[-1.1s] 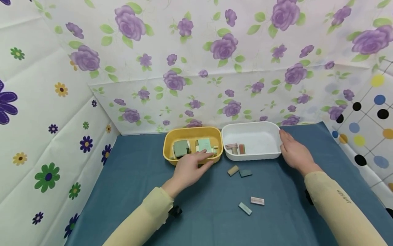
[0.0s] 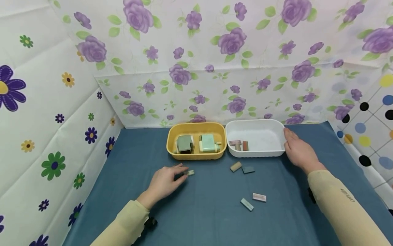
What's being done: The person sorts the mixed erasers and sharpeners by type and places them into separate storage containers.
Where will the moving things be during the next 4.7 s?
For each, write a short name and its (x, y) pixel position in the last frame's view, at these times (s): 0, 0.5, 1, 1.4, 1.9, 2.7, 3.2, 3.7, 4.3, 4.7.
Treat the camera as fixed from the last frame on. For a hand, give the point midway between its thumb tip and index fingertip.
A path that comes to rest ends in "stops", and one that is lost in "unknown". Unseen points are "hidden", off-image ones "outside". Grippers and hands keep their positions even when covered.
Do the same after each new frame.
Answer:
pale green eraser: (190, 173) (189, 173) (190, 173) (190, 173) (190, 173) (191, 174) (195, 172) (207, 168) (226, 162) (227, 161)
left hand: (186, 171) (186, 172) (188, 172) (188, 172) (189, 171) (190, 172) (194, 171) (205, 168) (224, 161) (224, 160)

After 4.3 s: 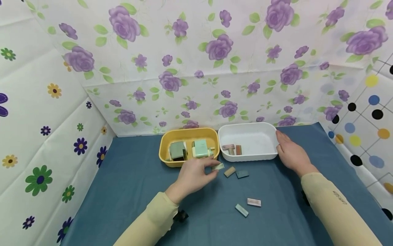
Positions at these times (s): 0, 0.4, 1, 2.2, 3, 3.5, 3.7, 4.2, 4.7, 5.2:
pale green eraser: (219, 167) (219, 166) (218, 164) (232, 136) hidden hidden hidden hidden hidden hidden
left hand: (217, 166) (217, 165) (216, 164) (227, 139) (228, 144) (227, 143) (227, 143) (228, 143) (232, 138) (232, 143)

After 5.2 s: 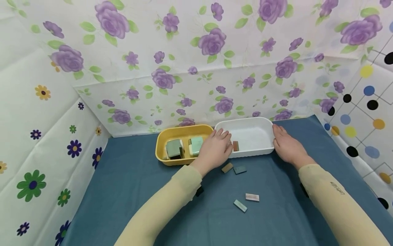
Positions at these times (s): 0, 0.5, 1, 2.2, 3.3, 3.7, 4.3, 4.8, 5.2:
left hand: (229, 140) (225, 163) (224, 182) (234, 199) stops

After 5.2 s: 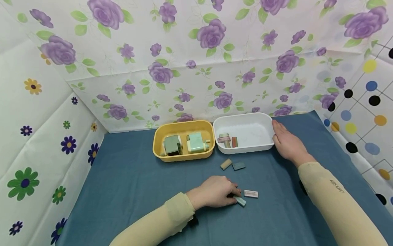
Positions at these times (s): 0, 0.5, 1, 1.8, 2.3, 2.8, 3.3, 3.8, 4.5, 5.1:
light blue eraser: (240, 200) (240, 196) (241, 186) (240, 168) (240, 155) (235, 138) (233, 129) (237, 131) (236, 135) (236, 135)
left hand: (236, 197) (236, 194) (237, 185) (236, 168) (235, 155) (233, 139) (229, 131) (230, 131) (233, 132) (235, 127)

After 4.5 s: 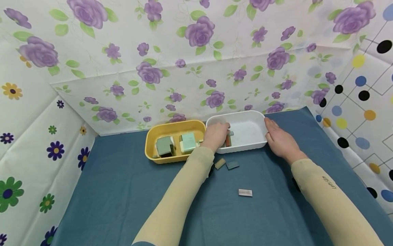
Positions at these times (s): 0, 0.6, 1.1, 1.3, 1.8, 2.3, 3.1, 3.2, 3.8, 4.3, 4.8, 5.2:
left hand: (226, 131) (228, 126) (227, 121) (225, 122) (221, 136) (231, 168) (245, 196) (243, 195) (242, 192) (242, 192) (244, 192) (246, 190)

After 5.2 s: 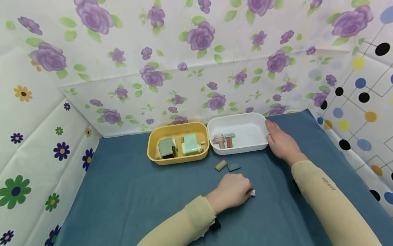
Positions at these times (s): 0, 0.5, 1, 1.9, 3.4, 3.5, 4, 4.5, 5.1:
white and pink eraser: (252, 193) (251, 174) (240, 158) (236, 156) (237, 140) (237, 139) (239, 140) (239, 140) (241, 143)
left hand: (247, 191) (248, 173) (238, 157) (235, 156) (236, 140) stops

